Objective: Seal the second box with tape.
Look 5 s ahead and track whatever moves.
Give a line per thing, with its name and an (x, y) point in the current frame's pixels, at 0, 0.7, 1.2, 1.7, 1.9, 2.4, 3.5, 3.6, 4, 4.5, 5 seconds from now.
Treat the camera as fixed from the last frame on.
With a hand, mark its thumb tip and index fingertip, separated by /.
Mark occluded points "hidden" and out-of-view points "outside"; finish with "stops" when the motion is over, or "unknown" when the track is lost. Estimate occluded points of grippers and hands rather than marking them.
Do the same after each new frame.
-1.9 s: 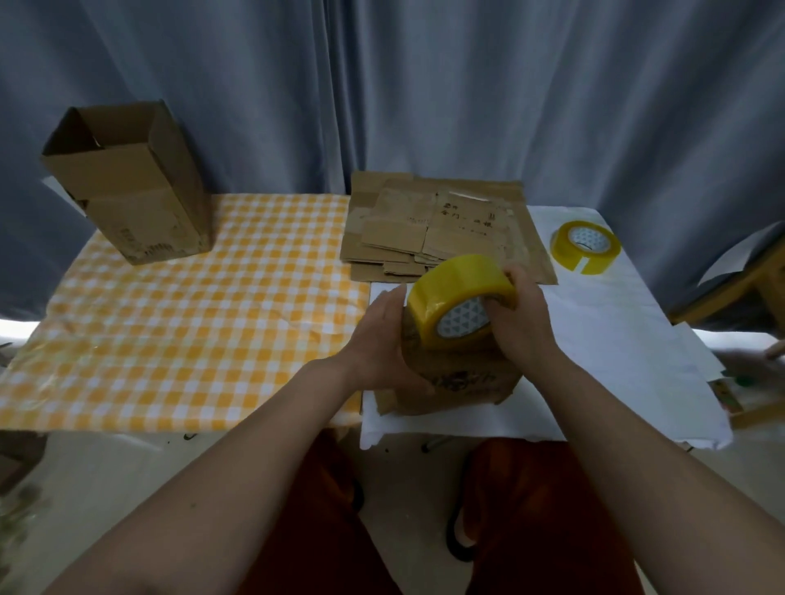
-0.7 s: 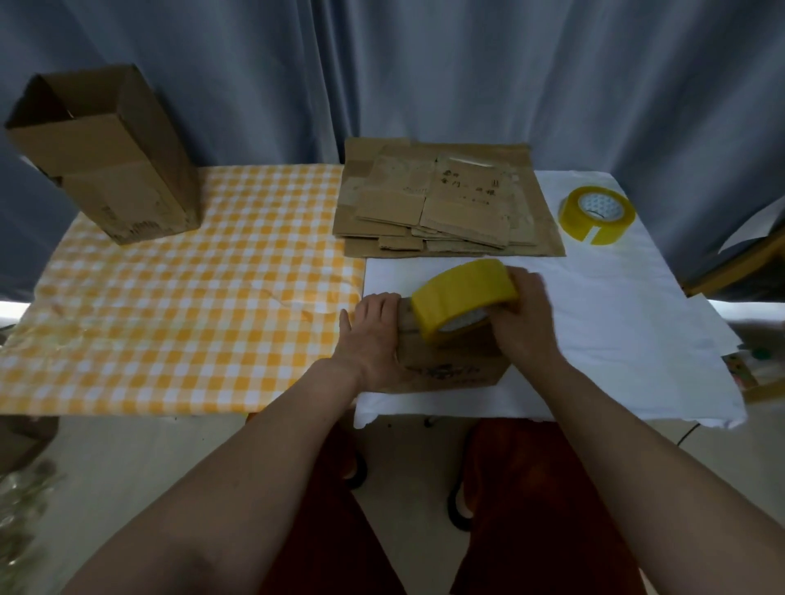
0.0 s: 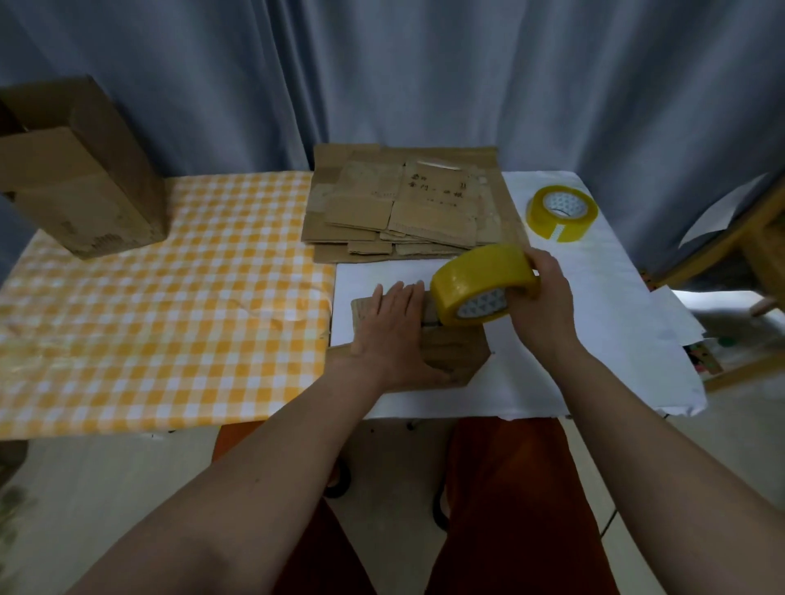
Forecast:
small brown cardboard box: (421, 341) (421, 335) (423, 335) (396, 290) (383, 287) (394, 289) (392, 283) stops
yellow tape roll: (483, 286) (517, 297) (524, 315) (465, 354) (440, 362) (430, 398) (424, 398) (422, 397) (412, 408) stops
small white box cutter: hidden hidden (485, 350) (485, 350) (485, 350) (485, 350) (427, 296) (417, 302) (420, 309) (417, 300) (422, 308)
left hand: (453, 371)/(418, 278) (455, 367)/(420, 275) (457, 369)/(422, 279) (396, 315)/(425, 270) (402, 350)/(397, 285) (377, 321)/(392, 276) (419, 346)/(363, 284) (415, 338)/(341, 304) (425, 369)/(404, 355) (412, 345)/(392, 338) (403, 338)/(369, 304)
right hand: (512, 282)/(515, 252) (547, 298)/(554, 263) (558, 317)/(562, 283) (481, 369)/(494, 338) (436, 358)/(452, 339) (425, 358)/(426, 358) (417, 301)/(419, 299) (405, 306)/(406, 303) (411, 312)/(411, 301) (406, 302)/(409, 298) (416, 313)/(419, 311)

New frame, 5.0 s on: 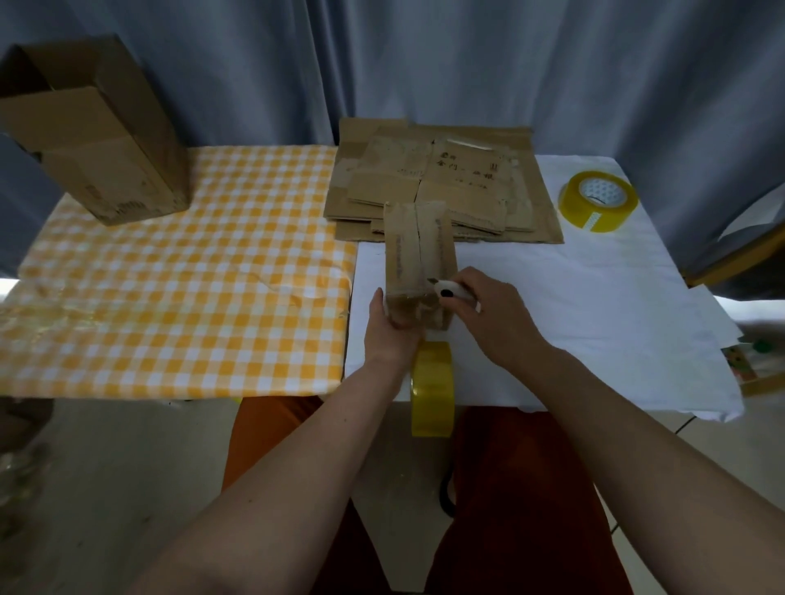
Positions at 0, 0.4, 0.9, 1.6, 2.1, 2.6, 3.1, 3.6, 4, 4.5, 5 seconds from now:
yellow tape roll: (432, 389) (431, 389) (433, 390) (432, 393) (431, 393) (432, 396) (431, 397) (454, 359) stops
small white box cutter: (451, 291) (442, 314) (436, 314) (450, 322) (494, 332) hidden hidden hidden hidden hidden hidden
left hand: (426, 322)/(392, 285) (425, 326)/(377, 277) (422, 328)/(402, 278) (427, 335)/(404, 274) (425, 337)/(405, 271) (418, 341)/(366, 277) (411, 334)/(353, 290) (442, 335)/(395, 268) (439, 326)/(401, 264) (434, 319)/(396, 265) (454, 325)/(415, 266)
right hand: (443, 296)/(446, 295) (444, 315)/(437, 312) (439, 311)/(437, 308) (456, 322)/(457, 322) (498, 331)/(507, 323) (427, 300)/(424, 261) (442, 296)/(440, 264) (458, 321)/(460, 333) (470, 321)/(453, 310) (462, 317)/(447, 310) (457, 315)/(452, 298)

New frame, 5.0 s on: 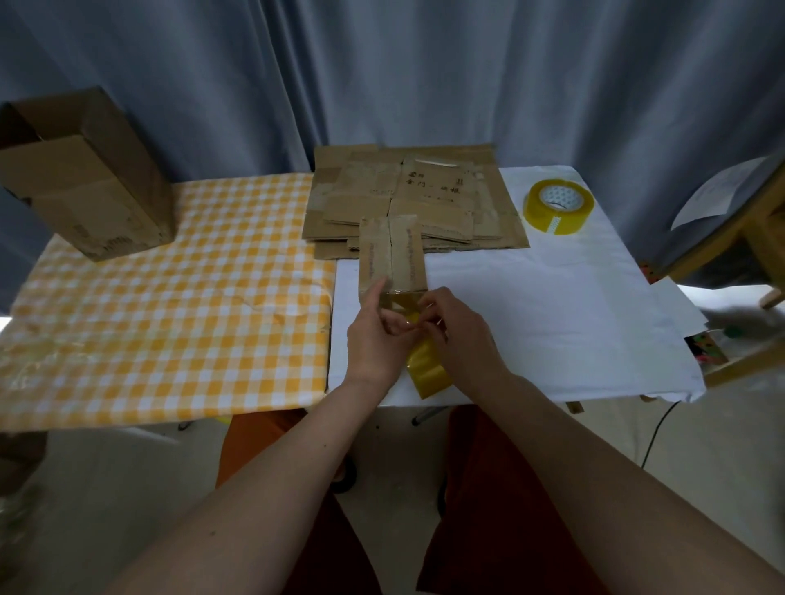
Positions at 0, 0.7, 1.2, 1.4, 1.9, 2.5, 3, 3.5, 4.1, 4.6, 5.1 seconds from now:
yellow tape roll: (426, 361) (419, 362) (423, 366) (426, 366) (434, 367) (437, 363) (544, 308) (553, 331) hidden hidden (534, 321)
left hand: (423, 328)/(383, 277) (406, 328)/(399, 296) (375, 333)/(362, 276) (391, 345)/(397, 314) (417, 341)/(416, 307) (416, 322)/(420, 325) (479, 308)/(472, 287) (383, 335)/(376, 276) (392, 338)/(374, 270) (412, 311)/(383, 282) (419, 309)/(384, 279)
right hand: (424, 318)/(418, 303) (411, 336)/(415, 326) (413, 335)/(414, 335) (422, 333)/(420, 334) (430, 339)/(431, 340) (431, 345)/(438, 314) (505, 332)/(519, 307) (493, 332)/(505, 310) (385, 253)/(382, 229) (379, 223)/(387, 236) (427, 263)/(432, 242)

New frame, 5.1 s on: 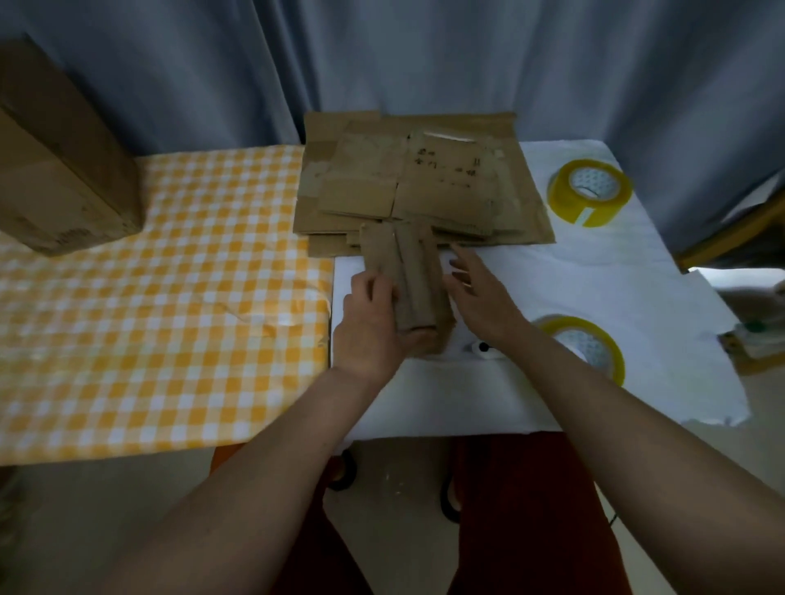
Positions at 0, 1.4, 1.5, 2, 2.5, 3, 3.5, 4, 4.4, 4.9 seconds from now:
small brown cardboard box: (407, 286) (410, 309) (410, 309) (410, 309) (410, 309) (404, 293) (397, 291) (436, 278) (435, 284) (429, 278)
yellow tape roll: (577, 356) (506, 368) (506, 361) (526, 329) (496, 309) (492, 318) (462, 355) (407, 383) (404, 411) (400, 408)
left hand: (435, 333)/(393, 294) (413, 354)/(427, 380) (413, 359)/(426, 386) (361, 321)/(362, 341) (356, 326)/(364, 340) (376, 323)/(398, 340) (382, 297)/(355, 302) (423, 324)/(392, 236) (420, 311)/(401, 232) (399, 354)/(389, 365)
right hand: (445, 275)/(450, 246) (508, 369)/(540, 311) (491, 364)/(515, 322) (566, 337)/(579, 311) (536, 316)/(539, 286) (521, 326)/(536, 306) (474, 375)/(490, 345) (396, 421)/(411, 395) (407, 378)/(418, 409) (397, 370)/(398, 402)

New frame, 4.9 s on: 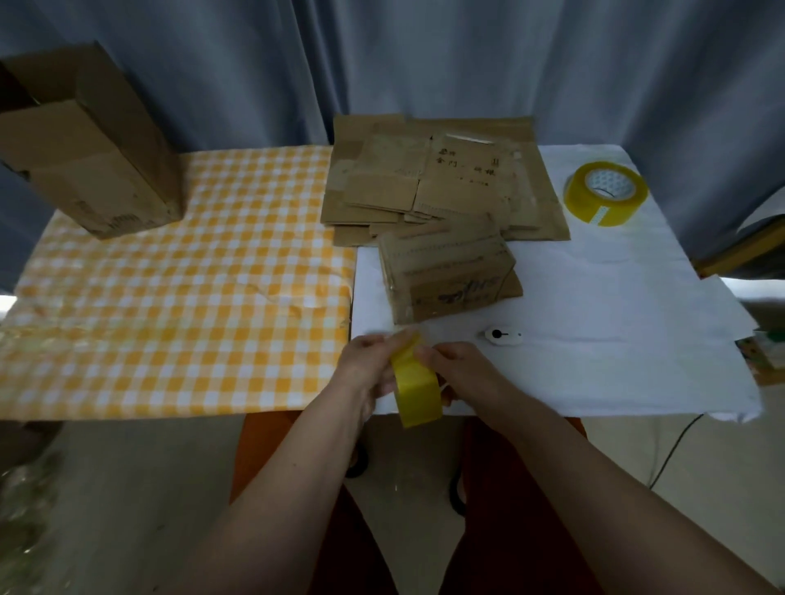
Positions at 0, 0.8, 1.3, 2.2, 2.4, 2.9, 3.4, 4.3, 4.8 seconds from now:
small brown cardboard box: (446, 269) (446, 269) (446, 269) (446, 269) (446, 269) (446, 269) (446, 269) (430, 276) (394, 311)
yellow tape roll: (415, 380) (410, 377) (408, 379) (399, 395) (406, 400) (453, 381) (564, 328) (569, 333) (569, 333)
small white box cutter: (502, 335) (406, 302) (491, 342) (498, 338) stops
left hand: (416, 330)/(406, 343) (406, 326)/(404, 327) (408, 327)/(405, 329) (396, 346)/(397, 351) (402, 352)/(404, 358) (447, 363)/(405, 330) (509, 329)/(485, 291) (384, 273)/(385, 278) (374, 344)/(369, 324)
right hand: (414, 345)/(413, 376) (420, 303)/(408, 294) (489, 341)/(494, 339) (399, 337)/(389, 335) (412, 343)/(403, 334) (452, 352)/(460, 350) (561, 322)/(561, 325) (438, 278)/(456, 255) (404, 331)/(407, 291)

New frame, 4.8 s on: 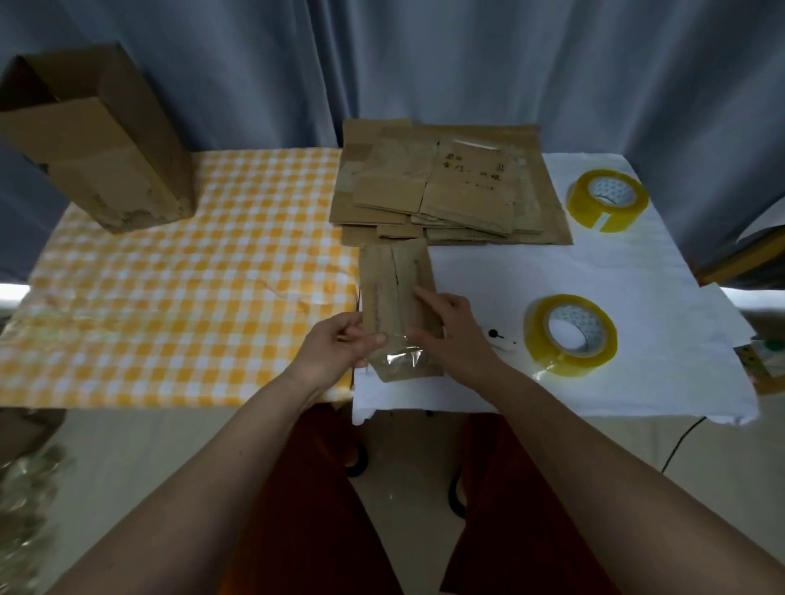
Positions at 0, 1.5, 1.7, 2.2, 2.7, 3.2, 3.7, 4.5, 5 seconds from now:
small brown cardboard box: (401, 308) (403, 308) (404, 309) (404, 301) (403, 301) (386, 309) (431, 316) (419, 314) (419, 322)
yellow tape roll: (570, 335) (570, 335) (570, 335) (570, 335) (570, 335) (570, 335) (570, 335) (575, 332) (538, 308)
left hand: (382, 339)/(377, 320) (377, 370)/(364, 362) (344, 334)/(347, 323) (370, 310)/(364, 290) (357, 298)/(341, 289) (374, 340)/(371, 335) (422, 261)/(397, 233) (441, 319)/(430, 281) (481, 343)/(452, 258)
right hand: (412, 326)/(415, 288) (400, 355)/(414, 301) (414, 340)/(417, 302) (466, 303)/(448, 286) (453, 286)/(439, 301) (419, 254)/(422, 255) (448, 356)/(462, 378) (526, 336)/(541, 319) (543, 346)/(543, 318)

